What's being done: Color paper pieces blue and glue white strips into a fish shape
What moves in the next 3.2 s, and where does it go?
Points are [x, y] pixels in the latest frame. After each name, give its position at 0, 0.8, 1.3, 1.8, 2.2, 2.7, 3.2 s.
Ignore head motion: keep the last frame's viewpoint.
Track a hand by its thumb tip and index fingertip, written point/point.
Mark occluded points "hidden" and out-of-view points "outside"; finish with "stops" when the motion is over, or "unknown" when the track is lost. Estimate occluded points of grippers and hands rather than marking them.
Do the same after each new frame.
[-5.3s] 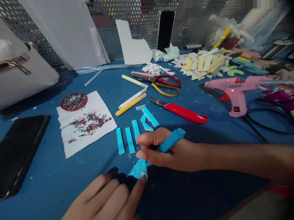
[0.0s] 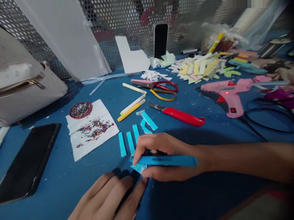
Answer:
blue marker pen: [166, 161] [167, 154] stops
right hand: [146, 180]/[140, 168] [141, 162]/[158, 159] [141, 162]/[159, 159] stops

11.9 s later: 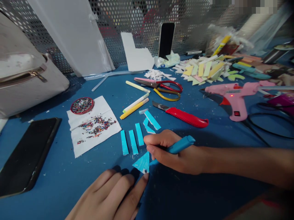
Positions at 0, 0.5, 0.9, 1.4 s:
blue marker pen: [173, 150] [174, 152] [176, 157] [175, 159]
right hand: [147, 152]/[166, 154] [147, 157]/[166, 156] [149, 160]/[168, 161] [147, 161]/[166, 162]

